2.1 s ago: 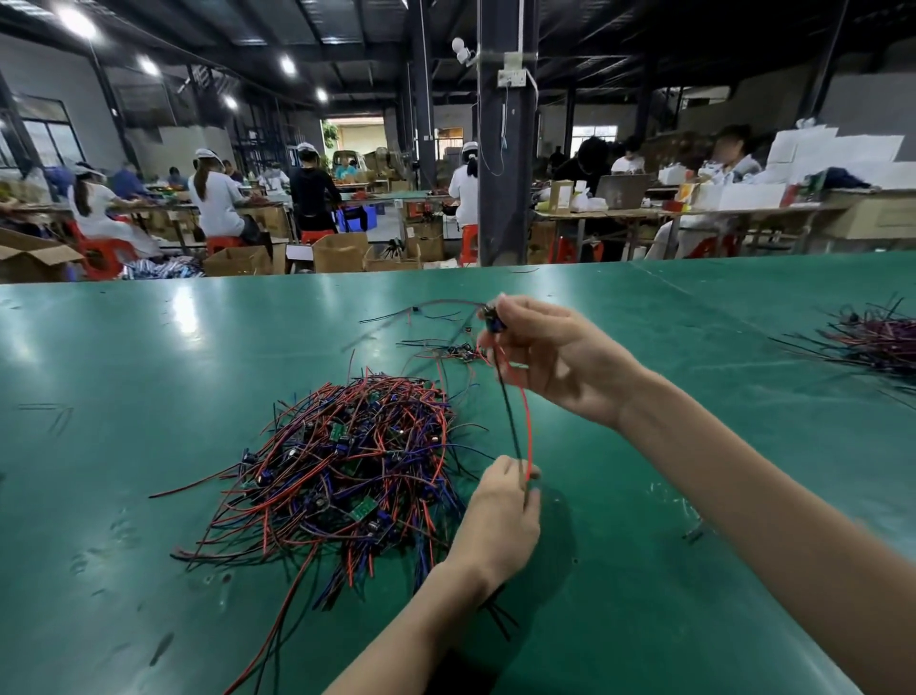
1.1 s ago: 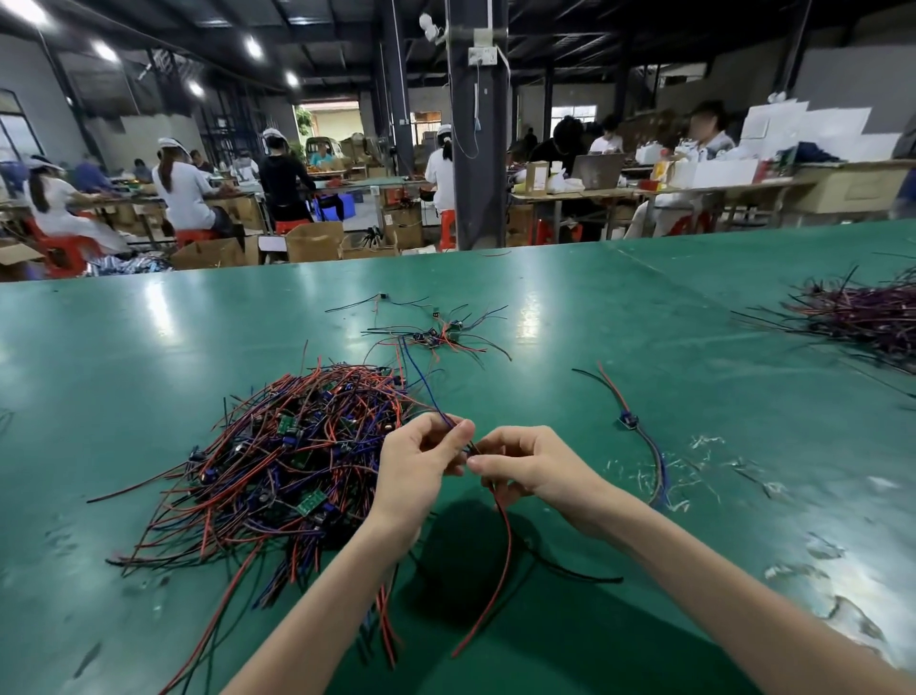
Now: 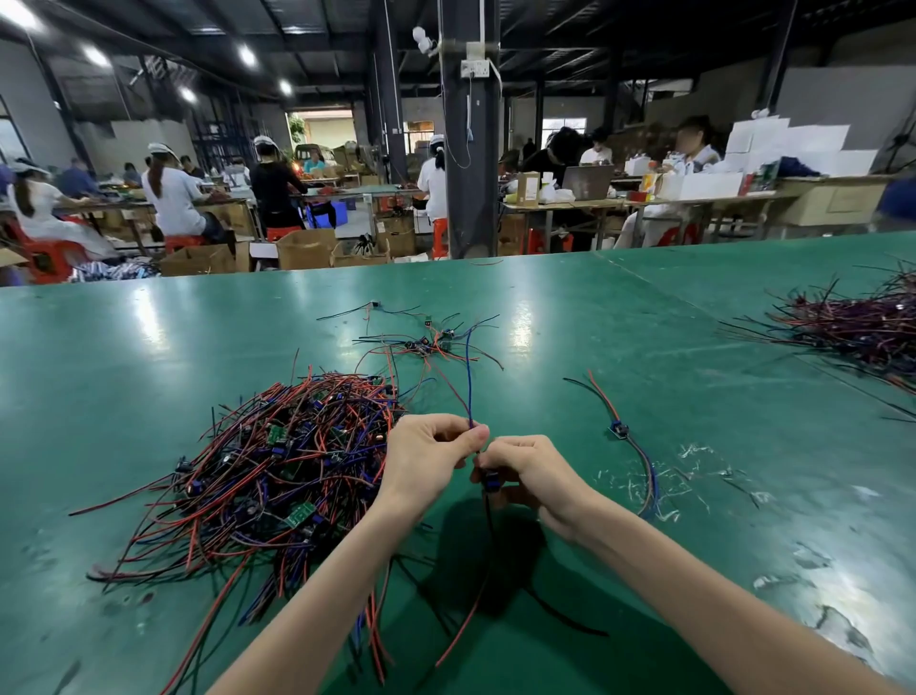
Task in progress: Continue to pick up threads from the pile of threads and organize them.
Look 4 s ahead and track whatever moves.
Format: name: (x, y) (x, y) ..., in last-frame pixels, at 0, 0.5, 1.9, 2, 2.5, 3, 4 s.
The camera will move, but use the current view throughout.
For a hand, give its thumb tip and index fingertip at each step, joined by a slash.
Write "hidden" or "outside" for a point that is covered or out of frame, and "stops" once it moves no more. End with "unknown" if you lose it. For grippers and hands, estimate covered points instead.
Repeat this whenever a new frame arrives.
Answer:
small circuit board with wires: (491, 479) (499, 473) (495, 513) (497, 513) (495, 517) (493, 525) (501, 492)
left hand: (485, 429)/(485, 438) (456, 399)/(459, 410) (427, 382)/(433, 384) (423, 380)/(430, 377) (413, 382)/(422, 386) (417, 390)/(424, 391) (492, 425)/(495, 426)
right hand: (476, 462)/(474, 472) (478, 456)/(483, 470) (456, 472)/(468, 499) (456, 471)/(468, 498) (452, 479)/(467, 502) (453, 481)/(463, 506) (477, 442)/(486, 468)

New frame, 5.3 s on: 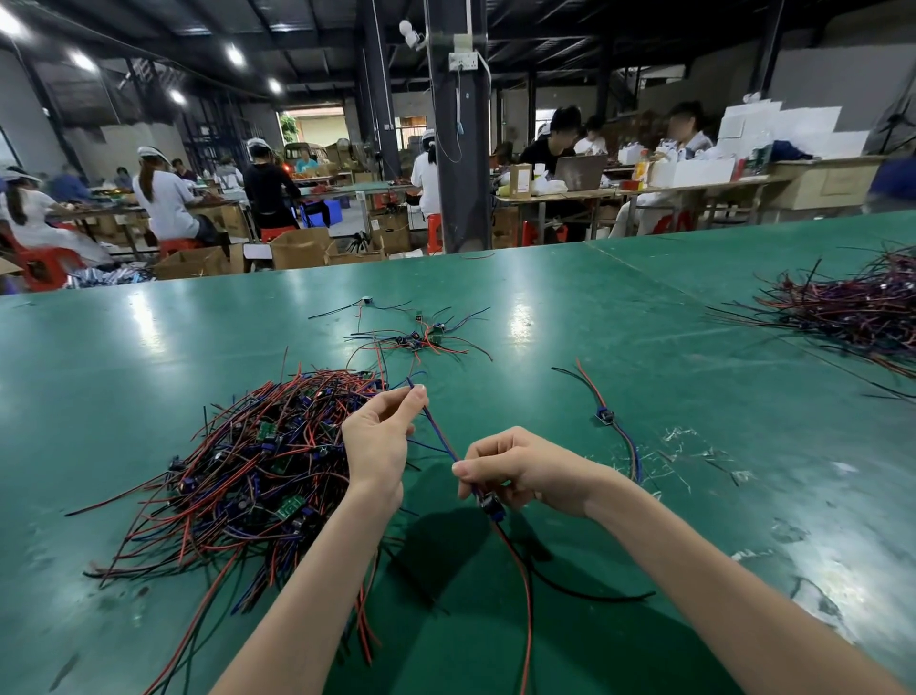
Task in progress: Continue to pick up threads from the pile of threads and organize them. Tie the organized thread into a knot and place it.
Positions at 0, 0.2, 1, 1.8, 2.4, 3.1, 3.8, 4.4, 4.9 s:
small circuit board with wires: (491, 506) (489, 502) (507, 427) (462, 401) (452, 396) (399, 365) (375, 358) (372, 357) (437, 373)
left hand: (422, 388)/(420, 390) (428, 387)/(431, 383) (510, 448)/(523, 442) (476, 415)/(477, 416) (466, 410)/(461, 418) (414, 373)/(415, 385) (387, 362)/(391, 370) (388, 365)/(391, 371) (448, 382)/(449, 394)
right hand: (449, 470)/(466, 492) (449, 460)/(462, 484) (498, 381)/(488, 401) (463, 441)/(466, 445) (455, 462)/(456, 469) (458, 483)/(444, 499) (473, 485)/(435, 493) (457, 488)/(418, 493) (482, 435)/(456, 471)

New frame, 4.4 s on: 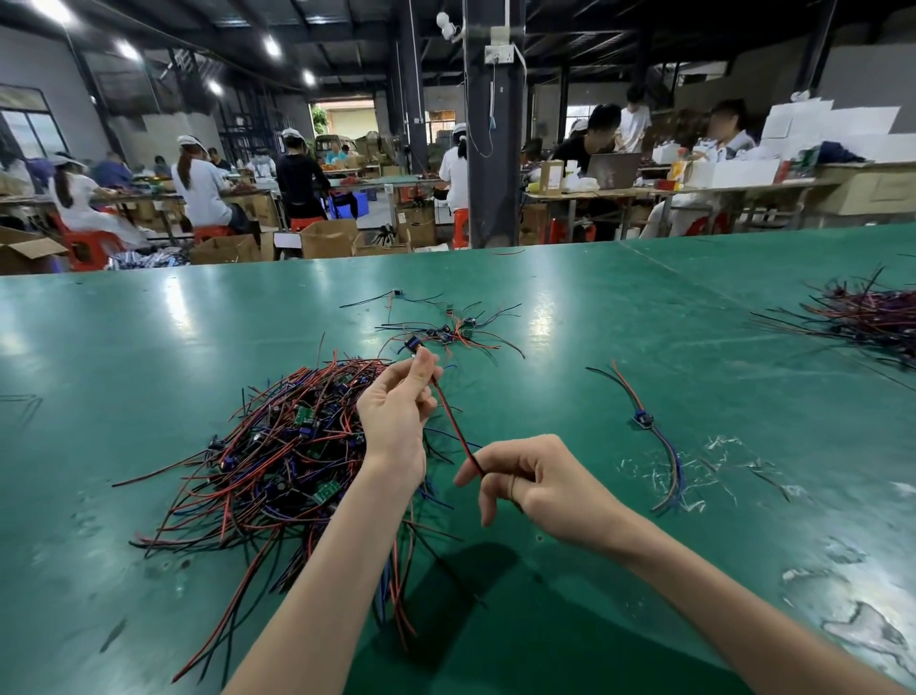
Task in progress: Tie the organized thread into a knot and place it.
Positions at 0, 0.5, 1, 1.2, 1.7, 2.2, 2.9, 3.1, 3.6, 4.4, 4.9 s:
small circuit board with wires: (415, 345) (483, 365) (509, 377) (506, 380) (442, 355) (432, 352) (427, 353) (420, 353) (438, 353) (620, 365) (654, 419)
left hand: (428, 354)/(431, 361) (489, 375)/(490, 387) (513, 393)/(512, 402) (510, 394)/(509, 404) (448, 362)/(447, 372) (439, 360)/(437, 371) (436, 361)/(433, 371) (430, 360)/(427, 371) (446, 362)/(443, 371) (567, 457)/(570, 461) (556, 458)/(569, 462)
right hand: (495, 482)/(457, 485) (527, 429)/(493, 465) (508, 424)/(505, 433) (500, 435)/(504, 440) (485, 471)/(497, 479) (478, 480)/(489, 476) (484, 481)/(485, 475) (483, 486)/(475, 477) (490, 439)/(474, 475) (609, 363)/(593, 368) (660, 412)/(657, 414)

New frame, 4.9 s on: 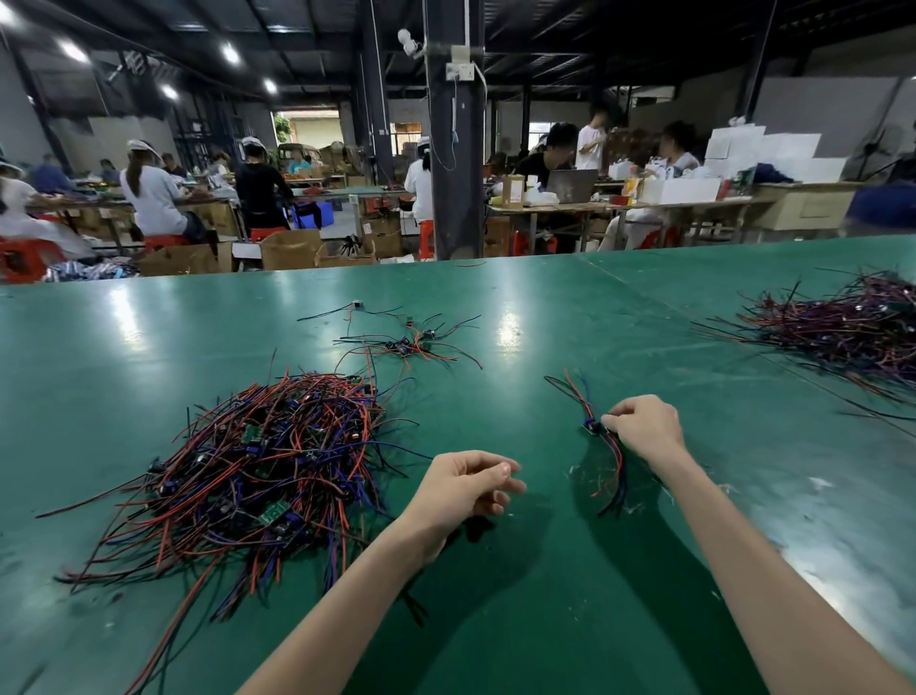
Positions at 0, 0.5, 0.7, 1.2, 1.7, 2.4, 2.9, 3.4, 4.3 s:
left hand: (506, 469)/(519, 473) (505, 470)/(520, 475) (506, 475)/(520, 479) (345, 376)/(355, 361) (243, 398)/(245, 394) (432, 395)/(432, 389) (430, 409)/(428, 407) (424, 405)/(428, 418) (400, 305)/(387, 310)
right hand: (608, 419)/(606, 421) (609, 439)/(593, 414) (604, 435)/(579, 420) (585, 434)/(574, 401) (525, 453)/(525, 435) (456, 421)/(439, 458) (460, 428)/(449, 447) (457, 432)/(440, 450) (495, 416)/(497, 414)

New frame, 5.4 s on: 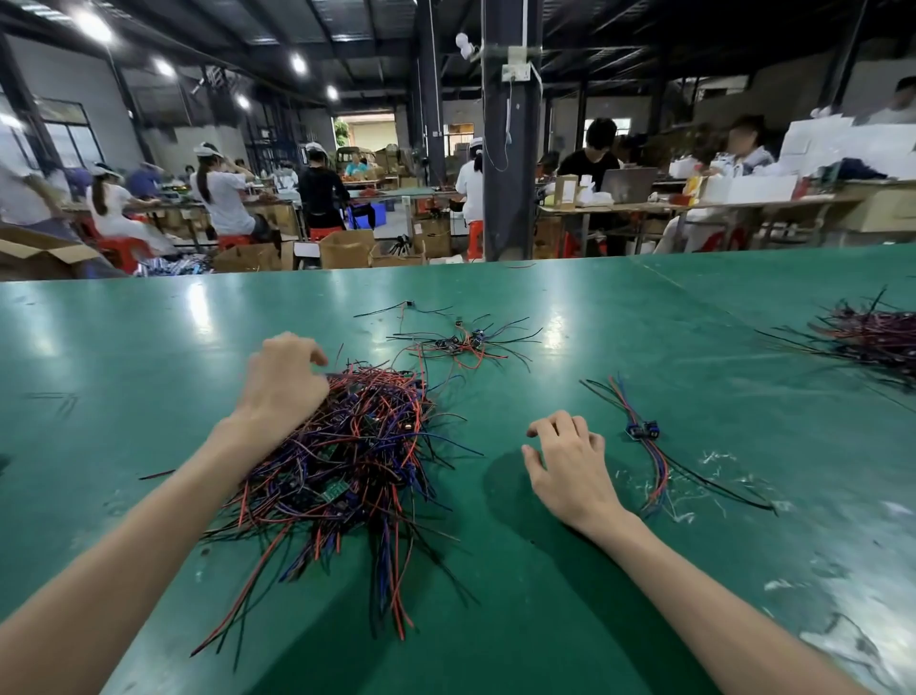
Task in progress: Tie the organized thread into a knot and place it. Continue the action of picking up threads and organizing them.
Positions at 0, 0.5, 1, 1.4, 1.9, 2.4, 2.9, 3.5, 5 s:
small circuit board with wires: hidden (465, 373) (508, 446) (517, 413) hidden hidden hidden hidden hidden
left hand: (307, 371)/(323, 357) (457, 377)/(475, 369) (505, 440)/(514, 436) (525, 437)/(519, 419) (415, 323)/(418, 324) (344, 418)/(343, 401) (324, 385)/(339, 359) (325, 385)/(314, 401) (512, 446)/(522, 453)
right hand: (524, 440)/(527, 429) (526, 436)/(522, 432) (513, 425)/(507, 430) (553, 410)/(531, 421) (539, 423)/(527, 425) (537, 433)/(533, 423) (538, 430)/(534, 422) (537, 430)/(533, 422) (516, 425)/(514, 435)

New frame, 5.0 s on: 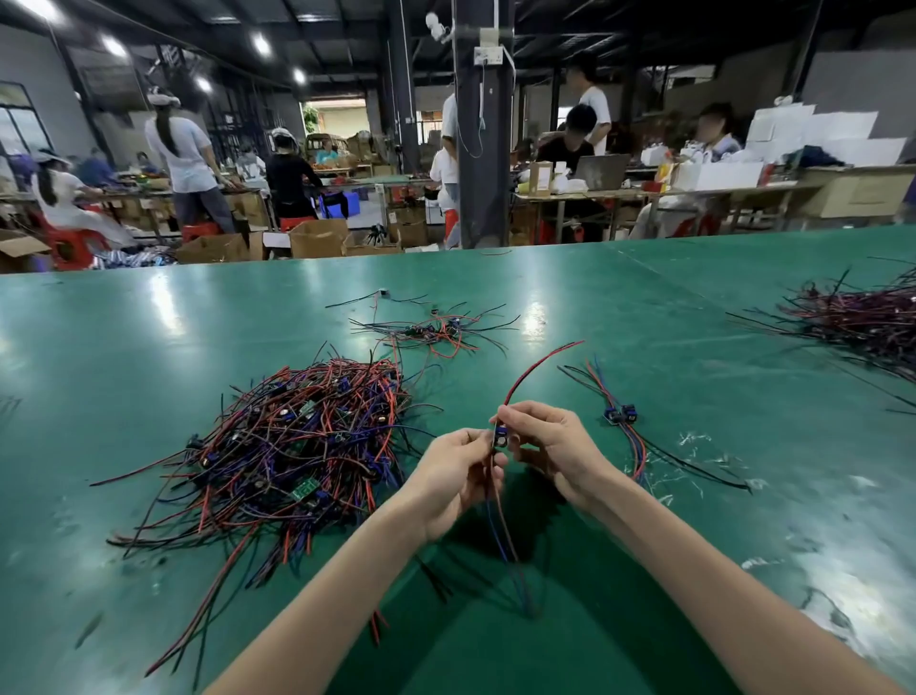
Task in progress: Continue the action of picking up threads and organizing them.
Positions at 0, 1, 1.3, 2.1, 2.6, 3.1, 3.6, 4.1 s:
small circuit board with wires: (499, 436) (484, 459) (483, 458) (492, 459) (496, 461) (496, 462) (501, 464) (498, 455)
left hand: (490, 435)/(500, 442) (479, 418)/(488, 417) (482, 417)/(484, 417) (484, 419)/(485, 421) (487, 423)/(481, 421) (469, 409)/(462, 410) (463, 398)/(458, 413) (460, 370)/(446, 379)
right hand: (494, 413)/(492, 424) (484, 450)/(481, 447) (481, 443)/(478, 445) (481, 444)/(477, 456) (482, 445)/(483, 458) (479, 447)/(476, 469) (482, 449)/(477, 469) (477, 437)/(477, 454)

